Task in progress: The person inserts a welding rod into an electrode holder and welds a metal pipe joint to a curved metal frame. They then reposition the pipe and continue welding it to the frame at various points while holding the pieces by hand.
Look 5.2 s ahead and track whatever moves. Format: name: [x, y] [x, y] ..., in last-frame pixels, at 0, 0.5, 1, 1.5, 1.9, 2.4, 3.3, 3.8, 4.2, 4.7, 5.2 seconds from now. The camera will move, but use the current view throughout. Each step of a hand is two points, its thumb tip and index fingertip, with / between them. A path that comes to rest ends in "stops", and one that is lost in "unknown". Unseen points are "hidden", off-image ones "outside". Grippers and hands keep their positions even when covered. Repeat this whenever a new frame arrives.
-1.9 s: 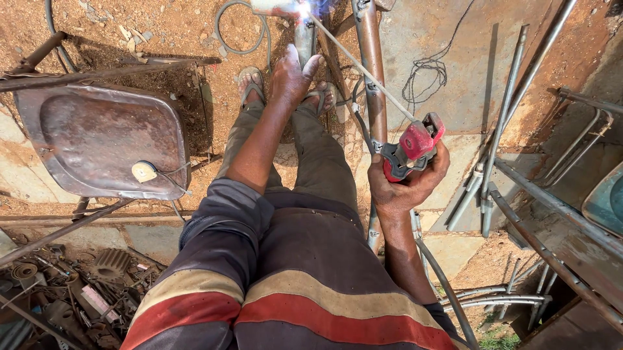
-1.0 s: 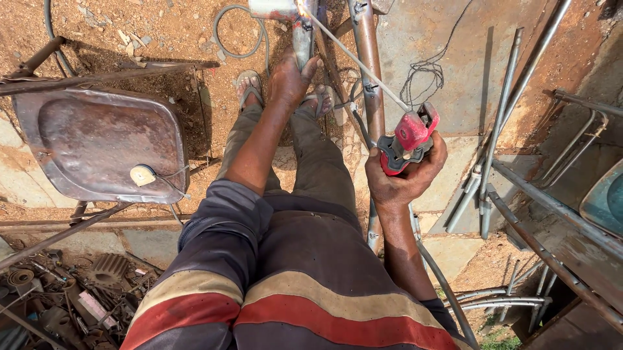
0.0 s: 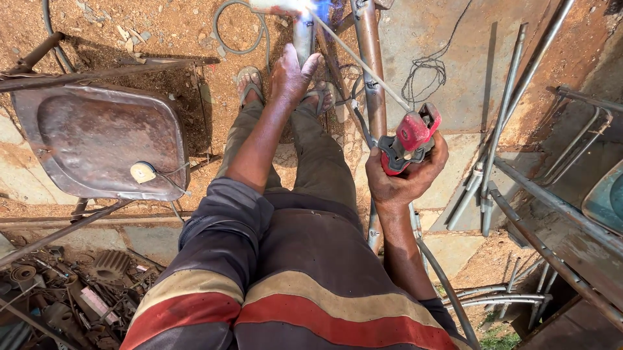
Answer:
red electrode holder with welding rod: [408, 140] [406, 136] [404, 132] [402, 136] [430, 146] [406, 164] [397, 149] [395, 154] [395, 155] [391, 156] [400, 155]
left hand: [320, 55]/[297, 52] [319, 58]/[298, 56] [320, 59]/[301, 59] [318, 60]/[296, 59] [312, 69]/[299, 64] [319, 49]/[301, 53] [317, 57]/[294, 40] [321, 58]/[298, 41] stops
right hand: [377, 151]/[436, 132] [377, 149]/[434, 129] [376, 146]/[432, 125] [375, 149]/[430, 128] [385, 151]/[446, 143] [370, 159]/[433, 165] [366, 148]/[428, 151] [367, 153]/[422, 151] [368, 155]/[421, 152] [365, 157]/[417, 154] [368, 154]/[425, 155]

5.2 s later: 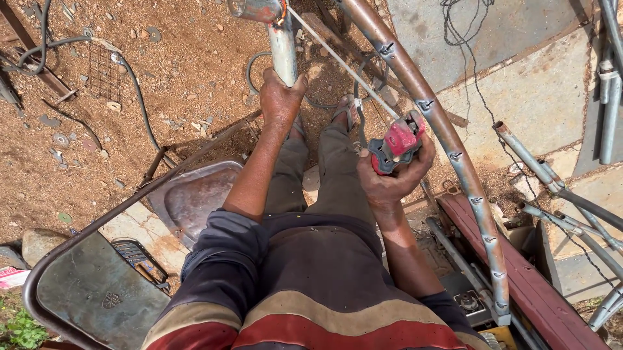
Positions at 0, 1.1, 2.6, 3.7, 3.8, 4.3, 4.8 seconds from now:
red electrode holder with welding rod: [396, 144] [383, 140] [402, 104] [410, 95] [410, 95] stops
right hand: [366, 155]/[421, 135] [359, 153]/[409, 134] [370, 116]/[426, 99] [375, 115]/[428, 94] [375, 115]/[429, 93] [375, 117]/[427, 95] [375, 119]/[428, 98]

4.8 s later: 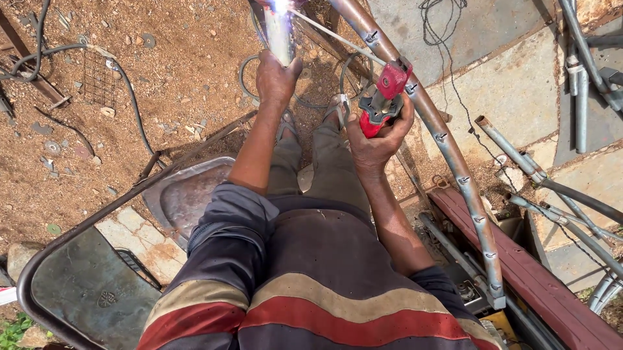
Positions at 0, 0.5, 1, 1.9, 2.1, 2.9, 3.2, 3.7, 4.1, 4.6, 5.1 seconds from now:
red electrode holder with welding rod: [385, 96] [383, 98] [382, 100] [375, 101] [374, 102] [371, 102] [368, 103] [367, 102] [364, 102] [362, 101] [359, 97]
right hand: [355, 118]/[404, 94] [353, 118]/[402, 94] [351, 118]/[401, 96] [350, 119]/[398, 95] [350, 119]/[397, 95] [348, 118]/[395, 93] [346, 119]/[393, 94] [341, 116]/[392, 93] [340, 116]/[389, 94] [339, 116]/[388, 93] [339, 115]/[388, 88]

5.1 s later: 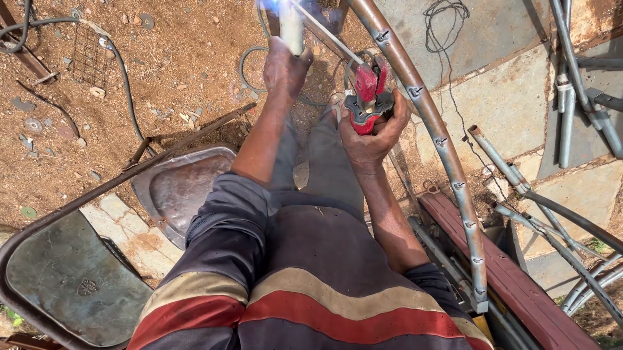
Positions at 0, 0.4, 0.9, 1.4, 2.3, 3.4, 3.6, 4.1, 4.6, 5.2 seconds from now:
red electrode holder with welding rod: [367, 96] [364, 96] [362, 94] [365, 100] [398, 98] [384, 94] stops
right hand: [345, 114]/[397, 90] [344, 112]/[393, 89] [344, 109]/[392, 88] [347, 112]/[395, 91] [363, 114]/[422, 93] [357, 110]/[410, 84] [356, 111]/[409, 84] [359, 114]/[410, 87] stops

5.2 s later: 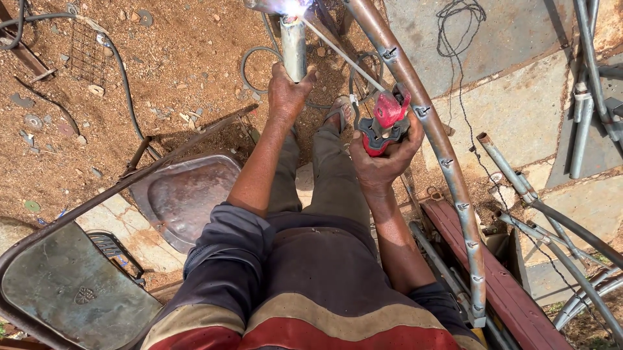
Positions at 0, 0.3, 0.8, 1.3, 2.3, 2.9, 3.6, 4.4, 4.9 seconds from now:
red electrode holder with welding rod: [386, 121] [383, 118] [381, 120] [379, 120] [373, 120] [376, 120] [430, 118] [438, 126] [443, 122]
left hand: [316, 74]/[287, 65] [318, 75]/[291, 69] [317, 74]/[287, 65] [316, 74]/[288, 67] [317, 75]/[288, 68] [318, 77]/[286, 68] [296, 83]/[295, 89] unknown
right hand: [360, 137]/[411, 115] [356, 133]/[409, 113] [356, 137]/[407, 114] [354, 136]/[405, 114] [352, 137]/[401, 113] [354, 137]/[402, 115] [392, 130]/[450, 118] [398, 134]/[455, 128] [402, 131]/[455, 128]

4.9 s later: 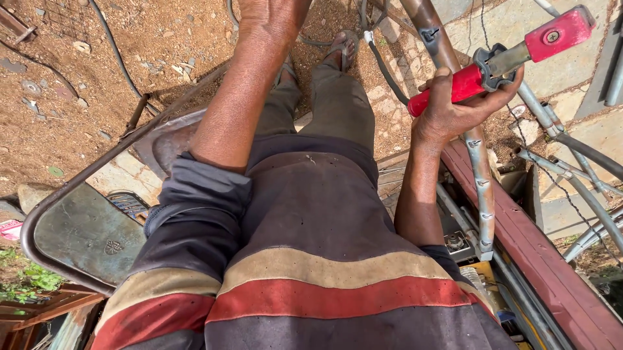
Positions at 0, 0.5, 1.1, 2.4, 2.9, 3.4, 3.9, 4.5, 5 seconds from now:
red electrode holder with welding rod: [500, 64] [472, 90] [386, 159] [296, 163] [279, 156] [261, 164] [262, 168] [273, 96] [330, 83]
right hand: [445, 77]/[517, 71] [422, 94]/[488, 96] [365, 141]/[404, 174] [278, 140]/[300, 173] [262, 135]/[283, 165] [250, 139]/[262, 170] [251, 140]/[263, 179] [268, 92]/[303, 137] [319, 66]/[342, 112]

